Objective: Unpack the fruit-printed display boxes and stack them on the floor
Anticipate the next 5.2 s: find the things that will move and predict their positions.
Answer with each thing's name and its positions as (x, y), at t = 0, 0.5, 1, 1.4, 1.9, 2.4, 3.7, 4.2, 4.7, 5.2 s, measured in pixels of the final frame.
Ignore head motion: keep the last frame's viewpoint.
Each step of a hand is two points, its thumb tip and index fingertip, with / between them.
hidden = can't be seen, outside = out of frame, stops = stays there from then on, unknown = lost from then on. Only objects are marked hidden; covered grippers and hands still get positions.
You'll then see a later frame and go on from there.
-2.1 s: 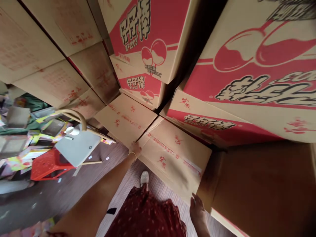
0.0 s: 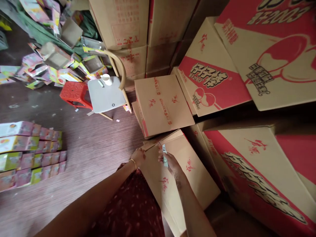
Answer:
taped brown cardboard carton: (178, 178) (179, 174) (179, 177) (179, 173) (179, 173) (181, 172) (193, 181) (190, 181) (191, 179) (193, 178)
small utility knife: (165, 157) (156, 157) (152, 144) (156, 141) (153, 143) (151, 145) (160, 150) (205, 218) (205, 217) (205, 212)
left hand: (143, 155)/(144, 155) (145, 155)/(146, 155) (151, 147)/(150, 147) (156, 141)/(154, 142) (156, 140)/(155, 142) (148, 146)/(147, 148) (160, 153)/(155, 155) (178, 195)/(175, 194) (207, 202)/(212, 206) (212, 207)/(209, 209)

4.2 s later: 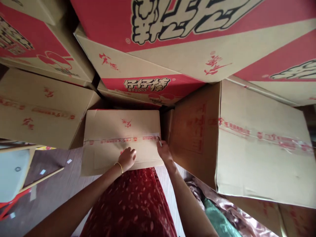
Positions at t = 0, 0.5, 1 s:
left hand: (134, 154)/(135, 155) (156, 130)/(161, 128) (161, 129)/(162, 130)
right hand: (158, 141)/(159, 143) (164, 142)/(163, 142) (164, 140)/(163, 140)

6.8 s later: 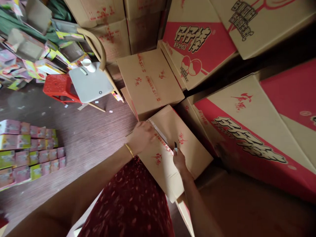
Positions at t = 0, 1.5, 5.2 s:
taped brown cardboard carton: (169, 150) (166, 147) (175, 155)
small utility knife: (175, 149) (184, 158) hidden
left hand: (155, 138)/(155, 136) (176, 161)/(174, 160) (172, 147)/(172, 148)
right hand: (176, 151)/(173, 151) (184, 161)/(181, 160) unknown

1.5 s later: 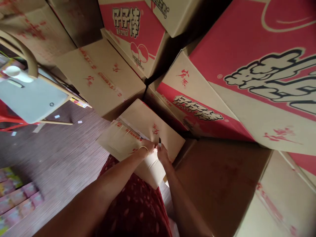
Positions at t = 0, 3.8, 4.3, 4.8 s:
taped brown cardboard carton: (141, 140) (148, 145) (146, 144) (143, 149)
left hand: (152, 149)/(151, 149) (143, 139)/(144, 139) (148, 134)/(149, 136) (149, 132)/(149, 134)

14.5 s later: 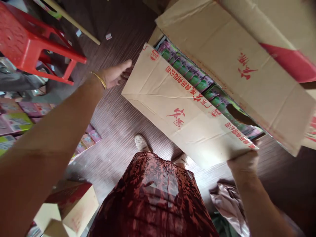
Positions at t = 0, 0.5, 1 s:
taped brown cardboard carton: (207, 92) (202, 90) (185, 99)
left hand: (131, 62)/(133, 74) (138, 65)/(134, 77) (165, 97)/(165, 90)

